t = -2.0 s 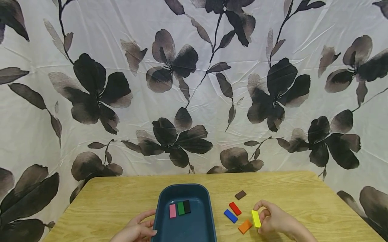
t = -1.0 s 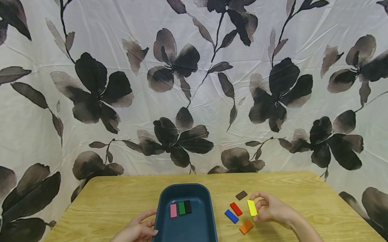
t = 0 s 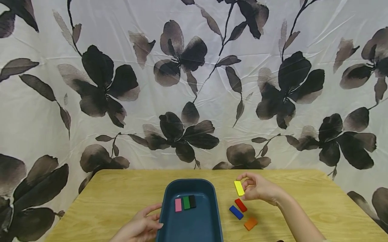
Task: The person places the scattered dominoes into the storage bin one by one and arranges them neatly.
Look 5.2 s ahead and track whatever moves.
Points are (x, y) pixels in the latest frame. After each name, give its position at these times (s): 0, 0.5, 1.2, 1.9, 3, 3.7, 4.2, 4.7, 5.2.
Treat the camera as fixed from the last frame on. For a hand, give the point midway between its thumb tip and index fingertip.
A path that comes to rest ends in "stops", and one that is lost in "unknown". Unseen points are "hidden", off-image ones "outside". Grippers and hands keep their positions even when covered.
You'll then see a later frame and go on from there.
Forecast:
yellow domino: (239, 188) (236, 185) (231, 180) (220, 179) (201, 179) (186, 185) (178, 193) (174, 203) (173, 214)
right hand: (233, 188) (230, 186) (225, 181) (214, 179) (196, 179) (181, 185) (173, 193) (170, 202) (170, 213)

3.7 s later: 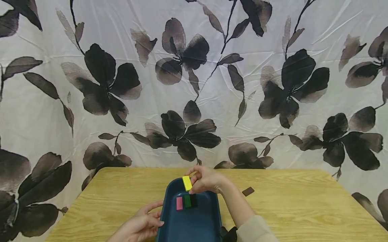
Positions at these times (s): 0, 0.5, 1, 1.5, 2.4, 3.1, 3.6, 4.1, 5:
yellow domino: (187, 184) (179, 192) (175, 201) (174, 212) (177, 219) stops
right hand: (183, 184) (174, 191) (171, 201) (171, 211) (174, 217) (172, 210) (186, 185) (206, 180) (232, 188)

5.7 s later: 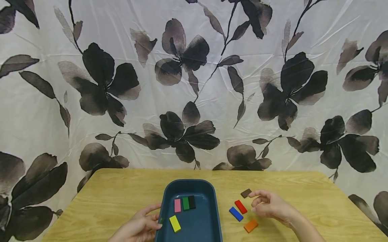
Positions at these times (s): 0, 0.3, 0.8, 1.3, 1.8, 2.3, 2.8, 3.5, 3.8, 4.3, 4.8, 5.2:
orange domino: (251, 225) (251, 225) (251, 225) (251, 225) (252, 225) (253, 221) (253, 212) (249, 205) (247, 200) (239, 195) (230, 190) (223, 189)
right hand: (244, 202) (245, 207) (246, 215) (245, 225) (242, 226) (245, 222) (246, 213) (241, 204) (239, 200) (232, 196) (225, 192) (218, 190)

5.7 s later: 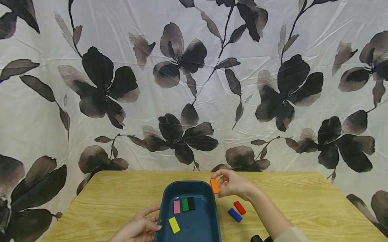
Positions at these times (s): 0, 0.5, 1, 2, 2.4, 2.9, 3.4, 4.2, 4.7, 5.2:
orange domino: (215, 186) (207, 185) (199, 184) (181, 196) (183, 208) (183, 216) (183, 220) stops
right hand: (210, 188) (201, 186) (192, 185) (176, 196) (178, 207) (178, 215) (178, 215) (205, 181) (229, 182) (242, 189)

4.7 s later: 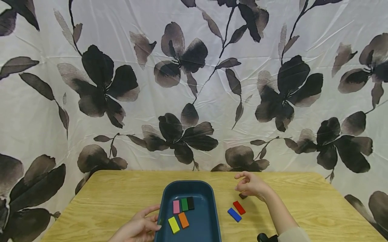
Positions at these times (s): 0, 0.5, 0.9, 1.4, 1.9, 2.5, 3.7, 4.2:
brown domino: (243, 196) (243, 196) (243, 196) (244, 192) (244, 189) (238, 183) (225, 178) (215, 178)
right hand: (229, 182) (241, 189) (239, 192) (238, 194) (237, 190) (231, 184) (218, 179) (208, 178)

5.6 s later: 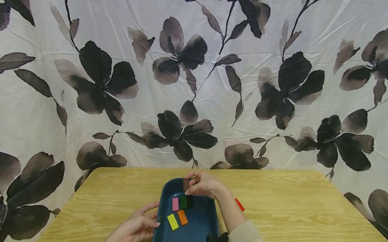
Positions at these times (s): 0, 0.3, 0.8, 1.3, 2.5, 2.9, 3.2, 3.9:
brown domino: (186, 184) (183, 192) (188, 208) (189, 214) stops
right hand: (180, 185) (178, 192) (183, 208) (184, 214) (209, 187) (227, 193) (232, 195) (233, 201)

